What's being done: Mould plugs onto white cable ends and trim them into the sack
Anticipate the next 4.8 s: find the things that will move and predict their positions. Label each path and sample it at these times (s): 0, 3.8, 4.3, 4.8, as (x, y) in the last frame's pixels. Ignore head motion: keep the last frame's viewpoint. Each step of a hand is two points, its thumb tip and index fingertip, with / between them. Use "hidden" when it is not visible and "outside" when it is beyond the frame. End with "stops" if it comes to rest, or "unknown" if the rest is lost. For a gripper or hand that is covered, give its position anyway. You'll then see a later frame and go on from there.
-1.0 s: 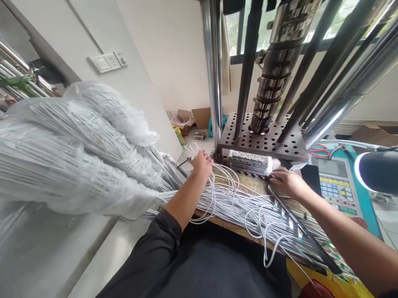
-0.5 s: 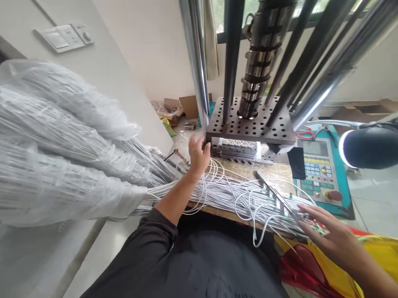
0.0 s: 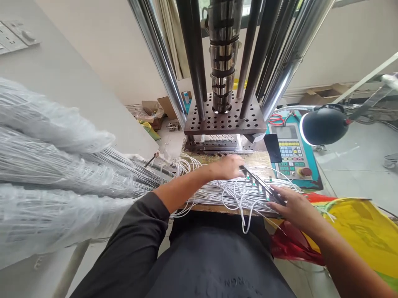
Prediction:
long metal connector fixture bar: (262, 184) (217, 138) (215, 138) (212, 137)
bunch of white cables with connectors: (244, 197) (226, 156) (224, 153) (222, 150)
left hand: (241, 172)/(241, 169) (213, 142)/(215, 138) unknown
right hand: (269, 200)/(269, 186) (231, 145)/(220, 138) unknown

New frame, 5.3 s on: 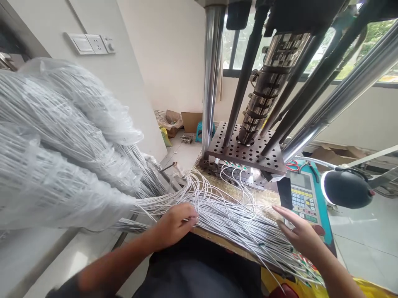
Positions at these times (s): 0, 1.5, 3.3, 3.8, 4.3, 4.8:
left hand: (196, 219)/(201, 219) (195, 243)/(196, 231) (189, 232)/(179, 213) (189, 225)/(174, 212) (190, 239)/(184, 228) (219, 255)/(226, 250)

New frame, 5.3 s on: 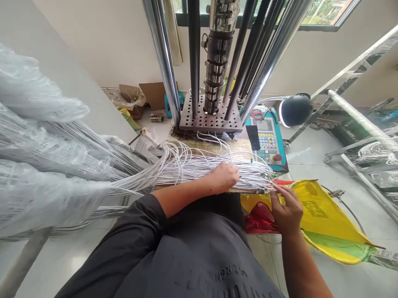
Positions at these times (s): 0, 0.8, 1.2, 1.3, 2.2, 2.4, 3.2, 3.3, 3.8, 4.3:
bunch of white cables with green tips: (272, 184) (277, 184) (280, 181) (277, 178) (267, 164) (265, 165) (289, 186) (290, 189) (269, 193) (232, 205)
left hand: (229, 181)/(232, 179) (243, 167)/(246, 167) (269, 162)/(268, 159) (270, 164)/(271, 162) (270, 164)/(260, 167) (261, 164)/(258, 167) (311, 195)/(287, 197) (308, 197)/(290, 200) (287, 200)/(273, 209) (242, 214)/(236, 218)
right hand: (271, 192)/(272, 185) (283, 194)/(283, 190) (284, 193)/(284, 187) (278, 189)/(277, 182) (269, 171)/(276, 154) (267, 171)/(274, 152) (302, 170)/(284, 159) (316, 170)/(281, 164) (283, 186)/(266, 177) (236, 146)/(233, 140)

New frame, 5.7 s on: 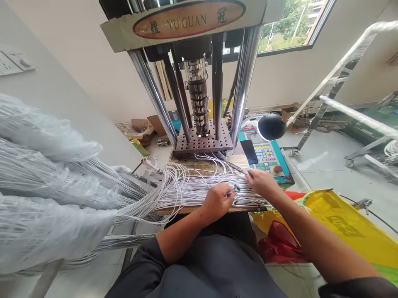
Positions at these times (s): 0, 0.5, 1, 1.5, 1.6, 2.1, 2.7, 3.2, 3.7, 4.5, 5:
long metal connector fixture bar: (234, 166) (246, 178) (247, 177) (246, 177) stops
bunch of white cables with green tips: (231, 193) (237, 191) (241, 188) (241, 190) (241, 190) (240, 190) (232, 187) (230, 190) (228, 192) stops
left hand: (235, 193)/(232, 198) (245, 191)/(239, 196) (247, 189)/(244, 192) (247, 190)/(243, 195) (247, 191)/(244, 195) (246, 190)/(246, 194) (243, 176)/(239, 181) (241, 180)/(240, 182) (239, 187)/(240, 186) (239, 185)/(239, 185) (240, 184)/(238, 184)
right hand: (249, 175)/(248, 178) (255, 192)/(247, 188) (256, 191)/(248, 187) (256, 191)/(248, 181) (256, 191)/(248, 181) (256, 192)/(248, 184) (252, 193)/(248, 183) stops

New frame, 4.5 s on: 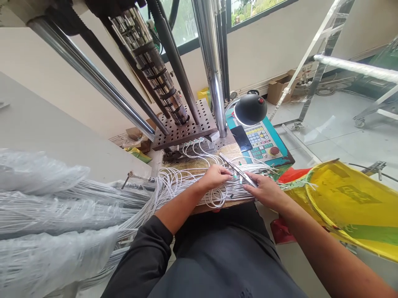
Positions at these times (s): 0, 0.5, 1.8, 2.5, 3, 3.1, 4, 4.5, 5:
left hand: (231, 178)/(233, 178) (232, 177)/(231, 176) (229, 175)/(229, 175) (227, 173)/(228, 172) (221, 165)/(218, 174) (221, 166)/(217, 174) (218, 166)/(223, 167) (214, 171)/(213, 168) (221, 168)/(225, 169)

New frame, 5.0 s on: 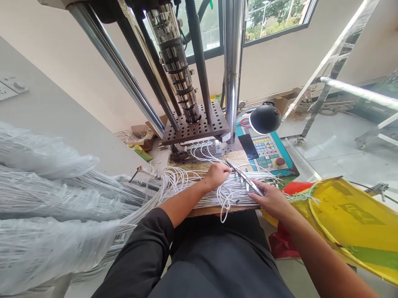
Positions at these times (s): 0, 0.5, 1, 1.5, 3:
long metal connector fixture bar: (199, 144) (199, 144) (199, 144) (199, 144) (188, 146)
long metal connector fixture bar: (245, 178) (246, 179) (246, 178) (250, 177) (259, 178)
left hand: (228, 172)/(233, 174) (227, 174)/(233, 177) (228, 174)/(233, 178) (235, 173)/(236, 172) (207, 151)/(208, 153)
right hand: (251, 193)/(247, 180) (251, 193)/(249, 180) (251, 193)/(248, 179) (254, 192)/(252, 179) (197, 143)/(197, 143)

